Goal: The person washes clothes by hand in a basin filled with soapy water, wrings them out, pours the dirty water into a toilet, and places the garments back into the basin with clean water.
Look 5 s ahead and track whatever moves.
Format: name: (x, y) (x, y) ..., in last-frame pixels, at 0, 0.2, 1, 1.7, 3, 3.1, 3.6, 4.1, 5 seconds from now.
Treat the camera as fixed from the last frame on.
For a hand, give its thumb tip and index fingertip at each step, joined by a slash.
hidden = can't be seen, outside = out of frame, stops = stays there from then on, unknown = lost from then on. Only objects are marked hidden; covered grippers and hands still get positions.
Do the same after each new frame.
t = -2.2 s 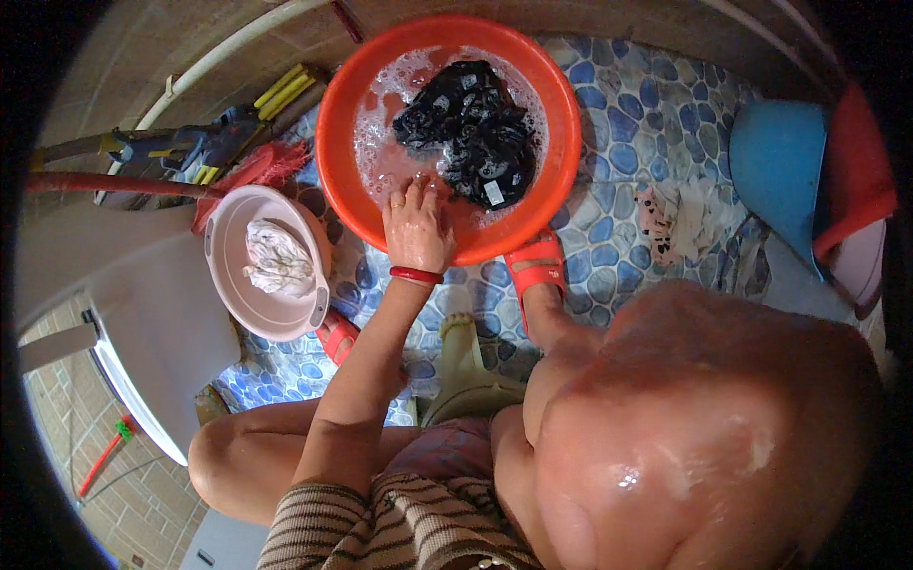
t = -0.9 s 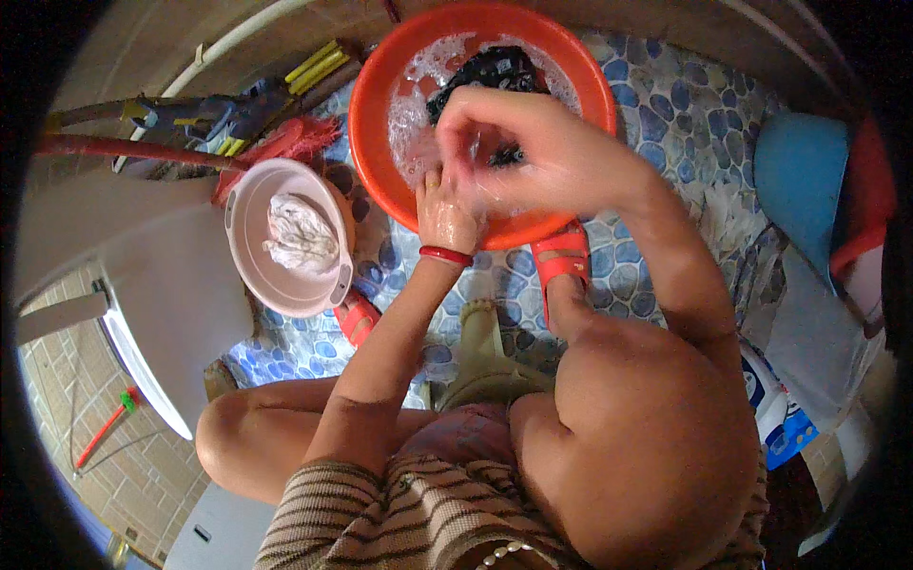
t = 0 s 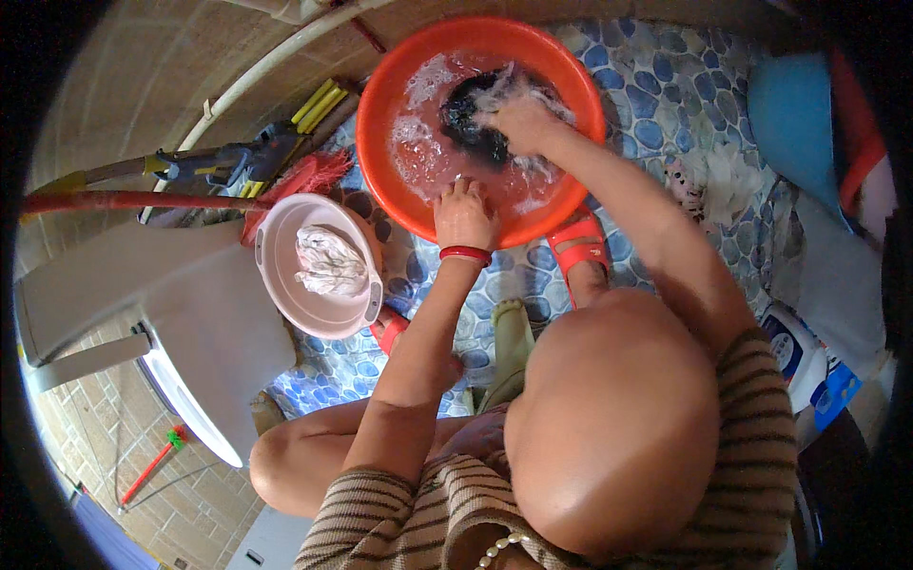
small black garment with straps: (476, 114) (498, 112) (486, 149) (440, 162) (500, 187) (491, 193) (315, 254) (337, 301) (337, 301)
left hand: (488, 203)/(480, 189) (485, 202)/(478, 194) (479, 201)/(469, 193) (393, 146)/(440, 133) (501, 136)/(489, 150) (484, 138)/(472, 156) (270, 223)/(262, 224) (271, 234)/(255, 194) (352, 274)/(342, 216)
right hand: (505, 141)/(480, 119) (485, 151)/(472, 138) (484, 155)/(457, 114) (461, 186)/(454, 160) (496, 144)/(482, 150) (490, 147)/(476, 154) (486, 179)/(494, 168) (551, 141)/(534, 92) unknown

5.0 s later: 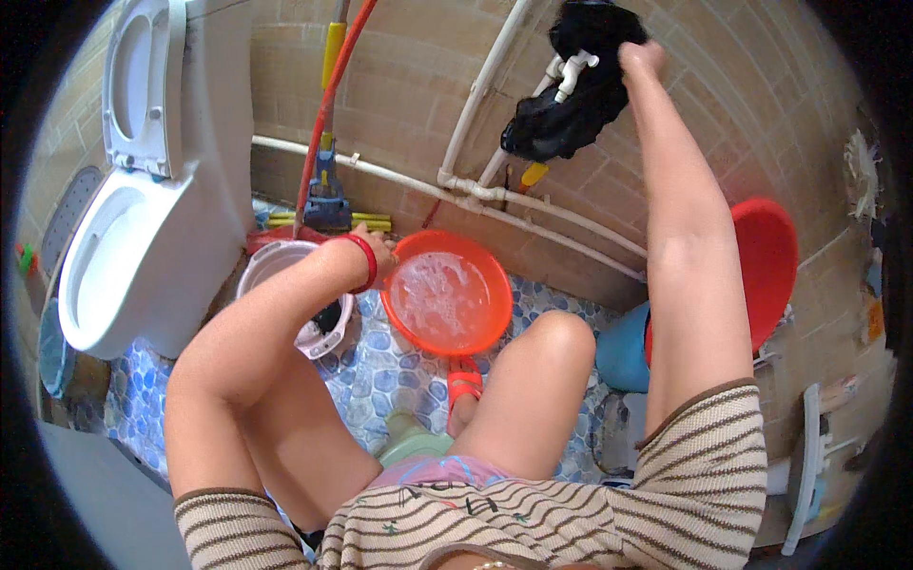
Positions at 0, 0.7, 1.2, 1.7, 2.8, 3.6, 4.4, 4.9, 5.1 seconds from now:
large black garment: (582, 88) (510, 228) (427, 281) (444, 290) (422, 315) (418, 299) stops
left hand: (378, 291)/(392, 265) (418, 241)/(438, 197) (449, 254)/(444, 230) (469, 259)/(467, 245) (446, 287)/(463, 270) (445, 272)/(455, 251) (445, 268)/(458, 243) stops
right hand: (625, 51)/(631, 48) (565, 187)/(566, 176) (479, 233)/(465, 217) (585, 55)/(585, 54) (568, 170)/(567, 169) (512, 232)/(515, 225) unknown

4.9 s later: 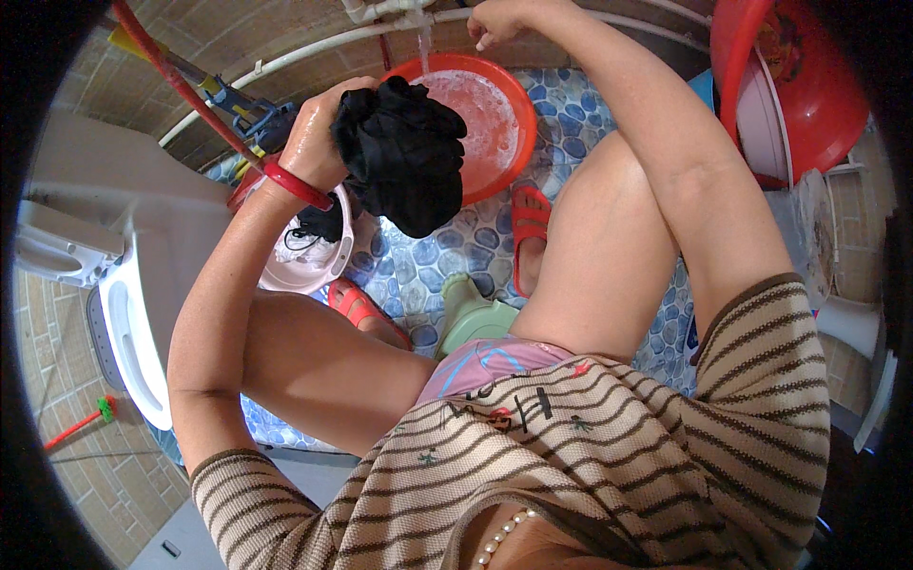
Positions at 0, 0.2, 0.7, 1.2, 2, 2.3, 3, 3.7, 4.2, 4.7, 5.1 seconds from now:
left hand: (386, 131)/(388, 94) (387, 129)/(386, 94) (385, 128)/(383, 94) (388, 128)/(385, 93) (385, 128)/(382, 93) (384, 130)/(381, 92) (385, 129)/(382, 96) (384, 131)/(382, 91) (384, 130)/(381, 93) (390, 115)/(395, 70) (396, 99)/(394, 67)
right hand: (484, 52)/(483, 34) (486, 53)/(481, 35) (484, 55)/(483, 37) (487, 54)/(481, 36) (488, 56)/(485, 39) (488, 55)/(485, 39) (487, 57)/(486, 39) (486, 59)/(482, 39) (486, 59)/(481, 40) (492, 49)/(481, 37) (500, 39)/(489, 37)

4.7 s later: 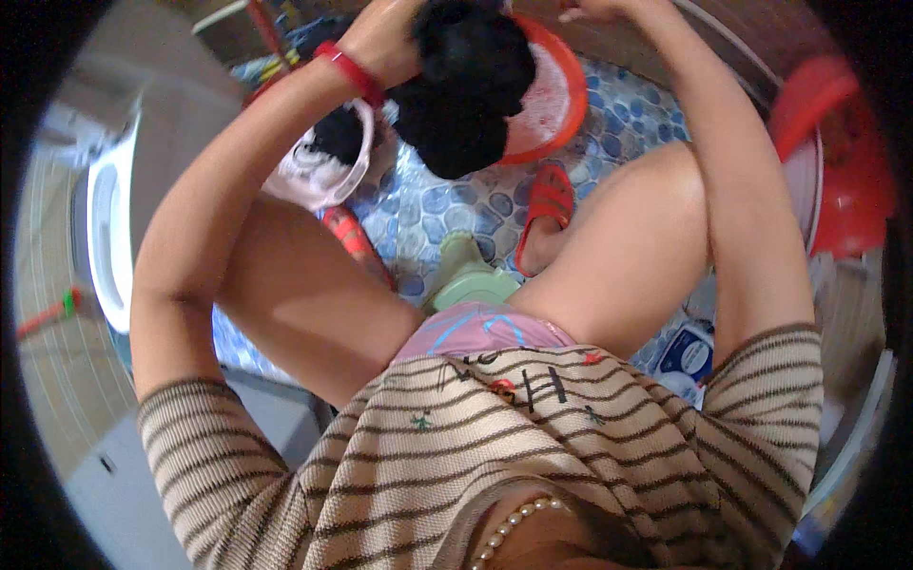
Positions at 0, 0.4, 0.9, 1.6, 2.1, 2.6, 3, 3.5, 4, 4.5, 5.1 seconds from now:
large black garment: (459, 85) (457, 91) (454, 87) (456, 70) (442, 63) (478, 39) (481, 68) (477, 105) (456, 121) (471, 128) (457, 99)
left hand: (450, 49)/(469, 7) (462, 34)/(469, 3) (454, 47)/(465, 16) (460, 20)/(456, 0) (440, 7)/outside outside (428, 30)/(435, 15) (440, 132)/(474, 73) (434, 141)/(449, 115) (421, 140)/(420, 127) (453, 158)/(452, 113)
right hand: (560, 23)/(551, 9) (569, 17)/(558, 12) outside unknown

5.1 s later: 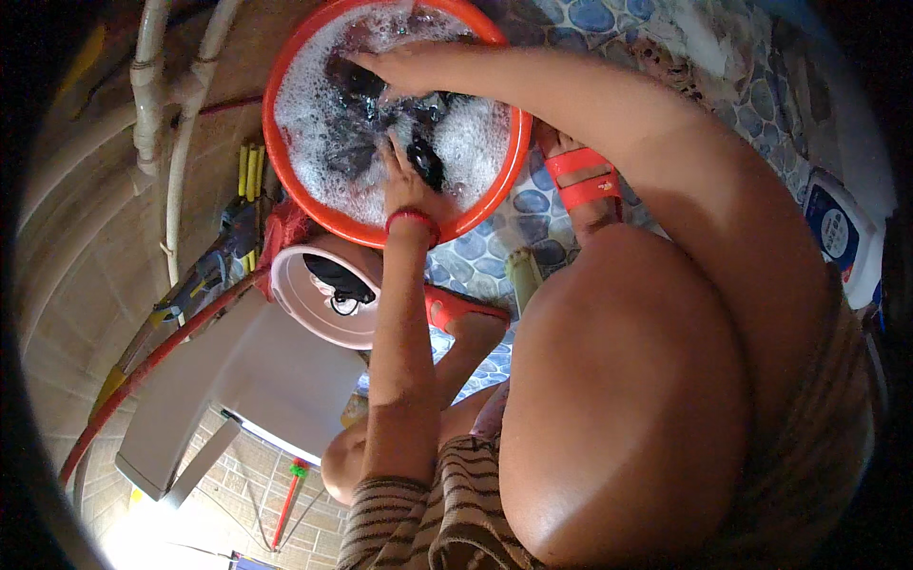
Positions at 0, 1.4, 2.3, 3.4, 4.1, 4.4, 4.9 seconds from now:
large black garment: (388, 125) (341, 233) (390, 117) (375, 116) (354, 143) (391, 129) (407, 118)
left hand: (448, 186)/(401, 140) (320, 191)/(339, 152) (421, 126)/(357, 101) (412, 183)/(377, 148) (328, 172)/(290, 178) (402, 145)/(326, 115) (416, 159)/(390, 132)
right hand: (385, 95)/(353, 55) (321, 244)/(283, 254) (406, 114)/(361, 86) (335, 221)/(319, 188) (329, 93)/(324, 65) (399, 77)/(390, 71) (438, 95)/(414, 87)

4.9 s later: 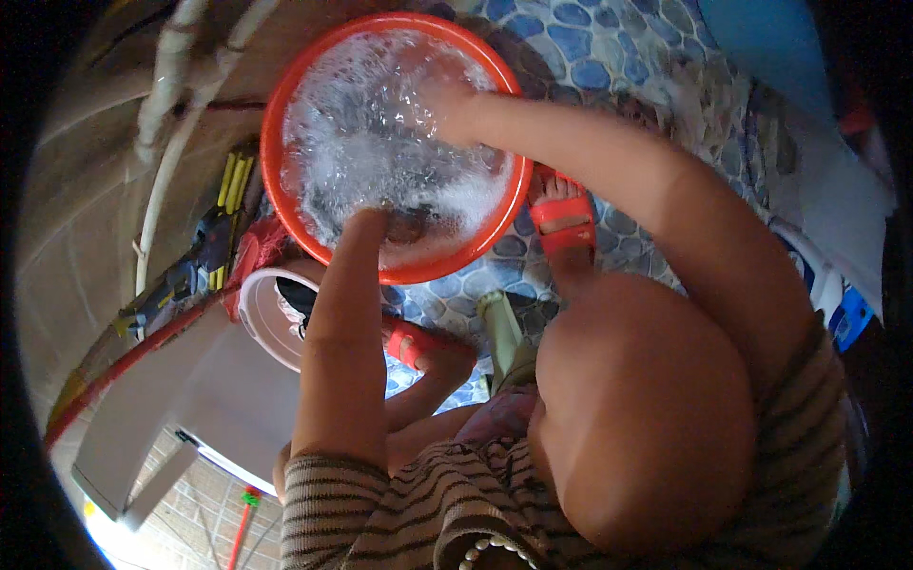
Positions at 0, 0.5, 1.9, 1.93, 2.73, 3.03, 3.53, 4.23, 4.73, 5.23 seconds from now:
large black garment: (388, 154) (363, 173) hidden hidden hidden hidden hidden hidden hidden hidden
left hand: (390, 196)/(366, 167) (355, 215)/(348, 143) (266, 161)/(204, 97) (249, 161)/(192, 99) unknown
right hand: (425, 135)/(401, 125) (434, 111)/(426, 102) unknown

